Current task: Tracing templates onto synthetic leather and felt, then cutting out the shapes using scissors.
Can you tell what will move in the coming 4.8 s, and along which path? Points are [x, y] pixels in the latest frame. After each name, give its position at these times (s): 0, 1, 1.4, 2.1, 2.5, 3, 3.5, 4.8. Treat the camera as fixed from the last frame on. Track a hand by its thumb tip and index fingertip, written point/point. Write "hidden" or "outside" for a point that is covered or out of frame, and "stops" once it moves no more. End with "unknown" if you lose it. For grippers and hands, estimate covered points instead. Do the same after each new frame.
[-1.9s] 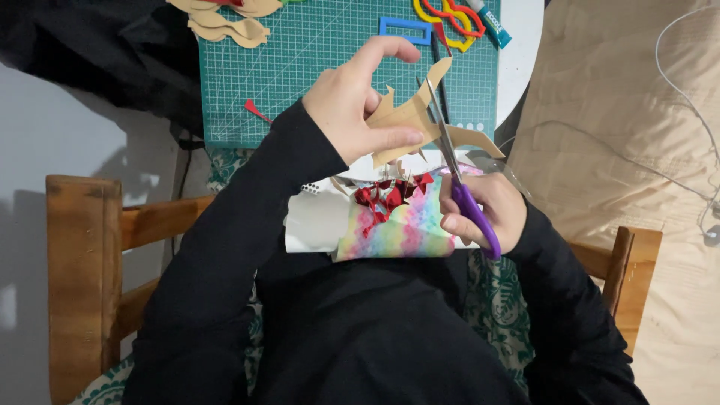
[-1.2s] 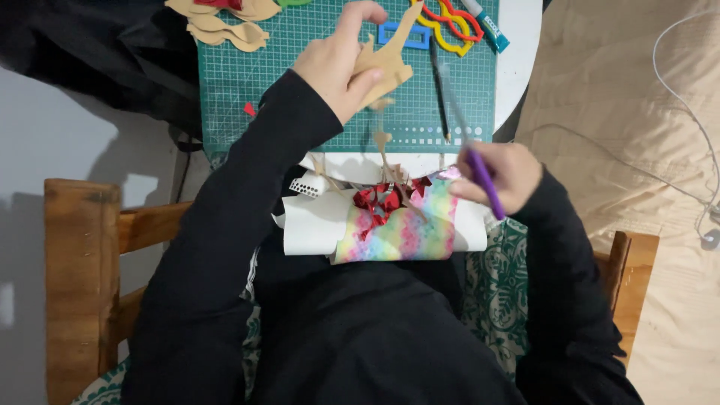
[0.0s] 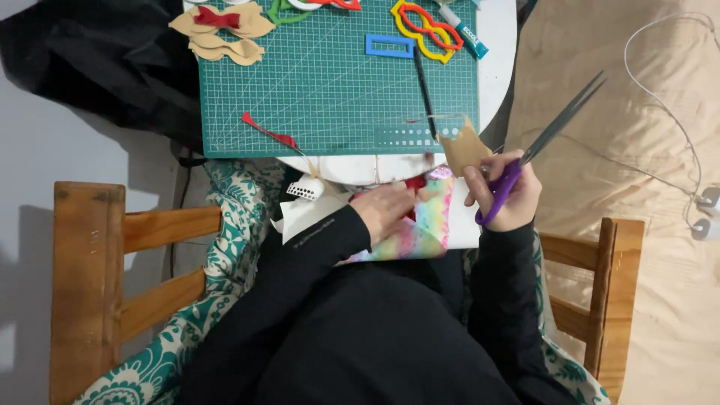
purple-handled scissors: [523, 161] [489, 178] [439, 256] [424, 237] [426, 237] [429, 237] stops
tan felt piece: [465, 150] [428, 163] [411, 152] [425, 165] [431, 166] [433, 165] [435, 166] [440, 173]
left hand: [413, 222]/[420, 196] [413, 191]/[412, 187] [405, 169]/[405, 172] [414, 191]/[415, 187] [419, 192]/[418, 190] [420, 193]/[420, 191] [427, 193]/[425, 193] [426, 190]/[423, 187]
right hand: [469, 167]/[491, 172] [437, 179]/[458, 189] [429, 299]/[425, 286] [400, 274]/[404, 255] [400, 277]/[405, 255] [398, 274]/[407, 254] [401, 273]/[411, 257] [397, 270]/[413, 259]

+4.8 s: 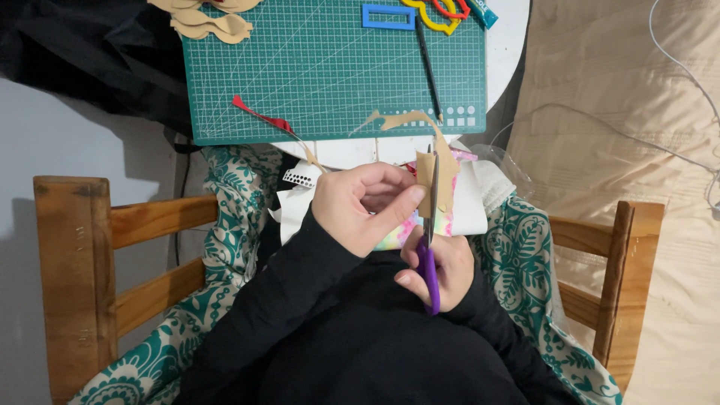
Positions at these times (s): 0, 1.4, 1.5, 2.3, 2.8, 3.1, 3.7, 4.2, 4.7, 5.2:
purple-handled scissors: [430, 239] [429, 238] [427, 238] [423, 216] [391, 156] [390, 158] [409, 213] [409, 227] [410, 233] [421, 230]
tan felt piece: [438, 172] [437, 176] [436, 178] [432, 172] [394, 115] [370, 94] stops
narrow tan felt strip: hidden hidden hidden hidden hidden [363, 112] [384, 154] [398, 188] [397, 197] [390, 196]
left hand: [421, 193]/[419, 188] [421, 180]/[417, 174] [419, 176]/[416, 172] [416, 167]/[413, 162] [382, 104]/[379, 105] [367, 98]/[366, 97] [385, 158]/[387, 156] [395, 195]/[396, 188] [398, 199]/[399, 196] [390, 200]/[389, 197]
right hand: [392, 276]/[409, 262] [393, 275]/[412, 263] [393, 277]/[411, 263] [390, 247]/[407, 244] [366, 171]/[385, 180] [368, 170]/[380, 184] [396, 254]/[399, 237] [390, 267]/[397, 254] [393, 257]/[402, 260] [407, 253]/[411, 259]

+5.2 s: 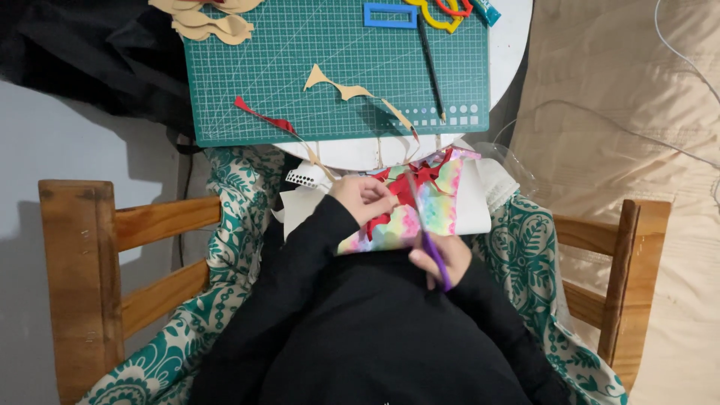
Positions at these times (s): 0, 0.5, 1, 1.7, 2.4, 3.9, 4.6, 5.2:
purple-handled scissors: [424, 231] [458, 215] [464, 212] [458, 211] [455, 205] [537, 175] [431, 202] [435, 200]
tan felt piece: [371, 97] [371, 97] [371, 97] [371, 97] [362, 92] [388, 138] [402, 150] [408, 157]
narrow tan felt strip: [393, 198] hidden hidden hidden [216, 26] stops
left hand: [392, 202]/[391, 198] [249, 38]/[252, 41] [235, 12]/outside [236, 20]/[213, 17] [412, 108]/[404, 92] [419, 149]/[422, 147] [431, 161]/[425, 159] [440, 165]/[431, 172]
right hand: [410, 254]/[414, 260] [433, 234]/[446, 239] [437, 231]/[450, 239] [432, 230]/[445, 236] [426, 228]/[436, 226] [467, 180]/[478, 174] [399, 248]/[403, 225] [404, 242]/[410, 221]

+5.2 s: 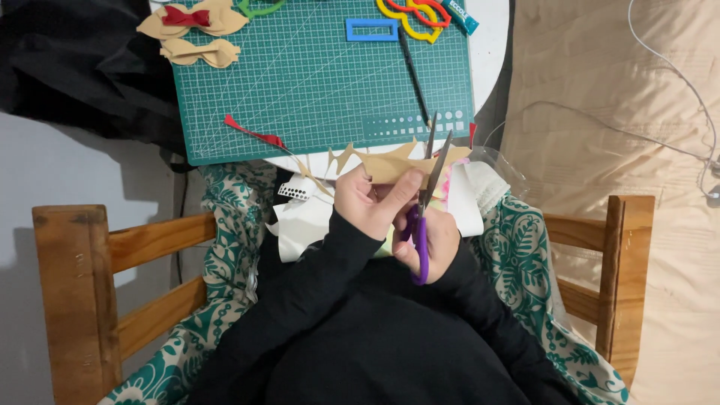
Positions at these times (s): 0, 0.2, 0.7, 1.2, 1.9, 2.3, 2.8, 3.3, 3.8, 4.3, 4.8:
purple-handled scissors: [421, 207] [423, 210] [425, 211] [420, 208] [425, 212] [450, 215] [455, 194] [482, 171] [414, 247] [415, 228] [420, 230]
tan felt piece: [391, 165] [394, 166] [394, 167] [387, 165] [346, 90] [374, 78] [402, 189] [413, 160] [401, 143] [411, 159] [414, 164]
left hand: [420, 174]/[413, 180] [425, 172]/[417, 181] [420, 177]/[424, 165] [414, 170]/[409, 168] [369, 92]/[358, 81] [394, 96]/[378, 91] [404, 214]/[398, 184] [410, 182]/[408, 179] [402, 166]/[397, 165] [406, 184]/[403, 186] [411, 186]/[407, 190]
right hand: [391, 250]/[398, 229] [393, 248]/[399, 230] [393, 245]/[405, 232] [387, 238]/[399, 239] [402, 232]/[404, 236] [426, 235]/[427, 237] [409, 210]/[418, 206] [423, 178]/[444, 182] [401, 290]/[396, 270] [394, 266]/[395, 248] [396, 271]/[398, 253]

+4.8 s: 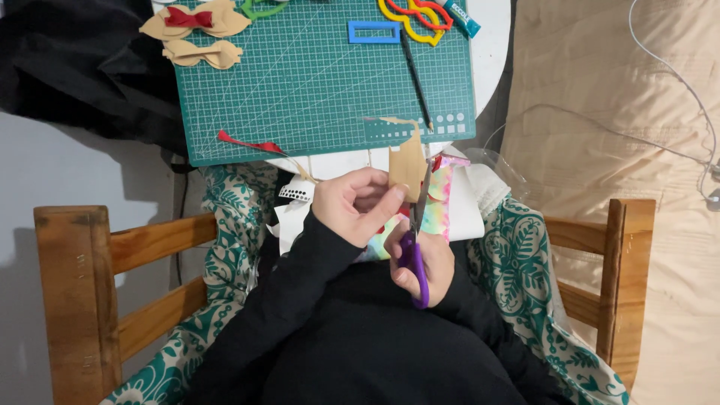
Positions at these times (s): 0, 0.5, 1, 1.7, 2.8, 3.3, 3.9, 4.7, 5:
purple-handled scissors: [414, 233] [417, 233] [417, 234] [420, 234] [420, 230] [421, 230] [422, 230] [425, 230] [430, 229]
tan felt piece: [407, 168] [409, 169] [408, 170] [414, 174] [416, 182] [417, 185] [419, 193] [422, 201] [428, 207]
left hand: [404, 189]/[401, 193] [402, 192]/[401, 196] [404, 191]/[402, 195] [411, 193]/[408, 192] [413, 184]/[408, 179] [415, 186]/[411, 182] [420, 184]/[416, 178] [424, 186]/[420, 182] [430, 196]/[427, 189]

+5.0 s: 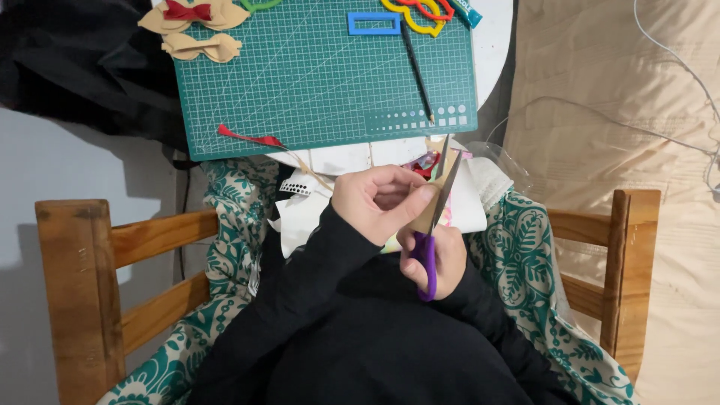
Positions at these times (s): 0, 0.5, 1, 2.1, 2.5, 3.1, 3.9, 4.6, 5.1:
purple-handled scissors: [431, 226] [432, 225] [432, 223] [432, 229] [432, 232] [463, 184] [429, 236] [422, 227] [424, 227]
tan felt piece: [429, 204] [426, 198] [400, 174] [391, 186] [390, 188] [406, 184] [409, 143] [423, 156] [426, 158]
left hand: [430, 192]/[428, 186] [434, 196]/[427, 185] [416, 176]/[414, 169] [408, 191]/[412, 185] [411, 197]/[413, 193] [419, 207]/[402, 156] [401, 170]/[398, 169] [410, 183]/[410, 180] [413, 187]/[411, 181]
right hand: [399, 267]/[405, 251] [398, 254]/[409, 254] [405, 266]/[416, 252] [414, 271]/[427, 260] [409, 269]/[430, 269] [421, 204]/[421, 201] [408, 279]/[405, 254] [393, 267]/[400, 246] [395, 267]/[407, 250]

